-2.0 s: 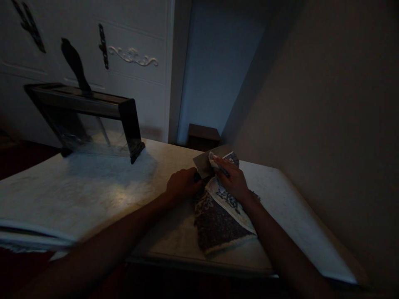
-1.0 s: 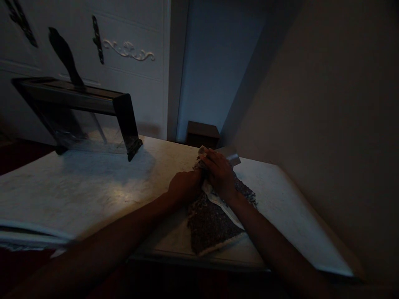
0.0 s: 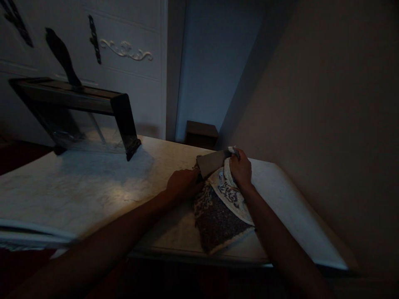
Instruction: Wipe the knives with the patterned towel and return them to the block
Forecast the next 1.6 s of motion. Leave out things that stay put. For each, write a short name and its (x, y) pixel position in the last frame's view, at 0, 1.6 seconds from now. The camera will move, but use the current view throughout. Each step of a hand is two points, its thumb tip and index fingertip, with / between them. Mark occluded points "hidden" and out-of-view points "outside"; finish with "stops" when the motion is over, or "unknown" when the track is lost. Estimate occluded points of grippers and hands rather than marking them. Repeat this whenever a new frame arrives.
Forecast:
left hand: (202, 183)/(198, 176) (203, 174)/(199, 172)
right hand: (234, 155)/(232, 149) (248, 150)/(241, 150)

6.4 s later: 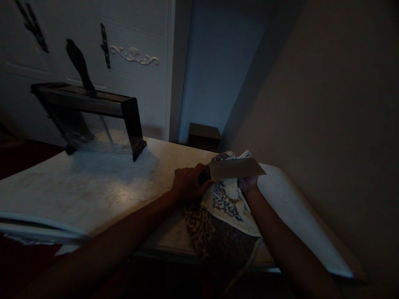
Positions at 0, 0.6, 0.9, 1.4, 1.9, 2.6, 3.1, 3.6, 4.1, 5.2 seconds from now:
steel cleaver with black handle: (227, 169) (224, 166) (224, 165) (222, 160) (215, 156) (219, 157) (218, 158) (220, 158) (218, 158) (209, 155)
left hand: (214, 182)/(205, 171) (212, 176)/(203, 170) (212, 175)/(202, 170) (211, 175)/(200, 168) (203, 173)/(198, 167) (198, 174)/(200, 167) (201, 174)/(201, 168) (200, 176)/(200, 168) (198, 175)/(198, 171) (194, 171)/(191, 168)
right hand: (251, 157)/(240, 156) (251, 155)/(242, 153) (247, 155)/(240, 154) (241, 156)/(232, 154) (243, 154)/(229, 156) (218, 173)/(217, 171) (217, 170)/(217, 166) (219, 170)/(219, 166) (222, 168)/(219, 170) (238, 167)/(238, 163)

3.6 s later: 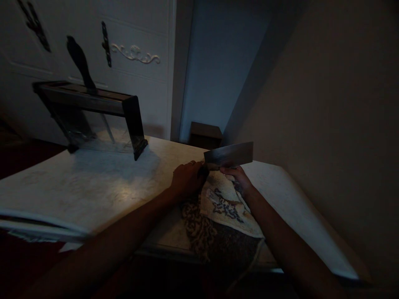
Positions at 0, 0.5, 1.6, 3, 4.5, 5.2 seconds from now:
steel cleaver with black handle: (222, 157) (220, 157) (211, 154) (207, 153) (221, 152) (212, 146)
left hand: (202, 175)/(202, 167) (200, 174)/(199, 170) (195, 170)/(192, 167) (196, 168)/(192, 164) (208, 166)/(204, 165) (209, 163)/(202, 161)
right hand: (220, 169)/(221, 165) (224, 167)/(220, 169) (240, 166)/(240, 163) (230, 163)/(227, 160) (219, 169)/(220, 160) (244, 154)/(237, 158)

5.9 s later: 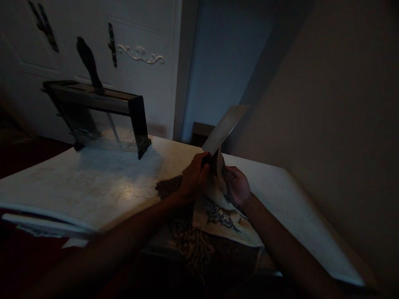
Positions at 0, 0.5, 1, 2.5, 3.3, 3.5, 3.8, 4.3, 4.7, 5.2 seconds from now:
steel cleaver with black handle: (219, 135) (228, 151) (239, 150) (253, 142) (247, 139) (246, 140) (243, 142) (241, 141) (241, 142) (240, 145)
left hand: (207, 165)/(209, 154) (211, 174)/(218, 160) (217, 179)/(221, 160) (211, 178)/(214, 171) (211, 178)/(213, 177) (212, 177)/(213, 177) (217, 182)/(213, 174) (213, 178)/(213, 179) (213, 177)/(213, 178) (216, 178)/(213, 175)
right hand: (222, 167)/(209, 167) (213, 172)/(214, 169) (225, 160)/(224, 161) (226, 159)/(227, 162) (222, 163)/(224, 163) stops

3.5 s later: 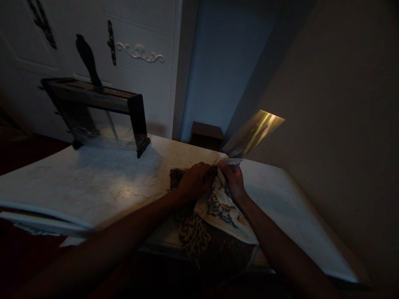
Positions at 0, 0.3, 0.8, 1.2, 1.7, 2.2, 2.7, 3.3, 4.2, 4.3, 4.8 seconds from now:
steel cleaver with black handle: (245, 140) (242, 141) (240, 141) (239, 142) (239, 145) (239, 145) (239, 145) (238, 145) (233, 142) (232, 143) (230, 150)
left hand: (211, 176)/(212, 176) (216, 181)/(212, 174) (212, 177)/(212, 179) (212, 176)/(212, 177) (215, 178)/(212, 174) (216, 178)/(211, 174) (216, 178)/(213, 175) (216, 179)/(213, 175) (214, 184)/(211, 173) (214, 184)/(211, 174) (212, 181)/(210, 176)
right hand: (221, 162)/(223, 162) (220, 163)/(221, 163) (219, 164)/(220, 163) (220, 163)/(221, 162) (220, 162)/(221, 162) (220, 162)/(221, 163) (220, 162)/(220, 163) (219, 162)/(220, 162) (214, 167)/(214, 167) (213, 168)/(213, 168) (223, 160)/(218, 164)

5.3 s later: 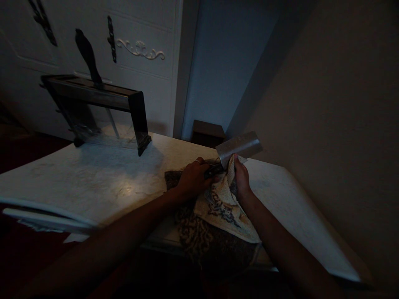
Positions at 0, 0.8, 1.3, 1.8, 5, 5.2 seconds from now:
steel cleaver with black handle: (232, 151) (225, 148) (227, 153) (227, 155) (75, 23) (76, 23)
brown and cream patterned towel: (216, 218) (215, 219) (215, 217) (215, 218) (203, 187) (203, 187)
left hand: (218, 179)/(209, 175) (217, 174)/(209, 170) (214, 174)/(209, 169) (217, 179)/(221, 167) outside outside
right hand: (235, 154)/(228, 162) (231, 155)/(225, 159) (228, 159)/(226, 160) (230, 158)/(227, 162) (220, 162)/(216, 163) (218, 163)/(215, 165)

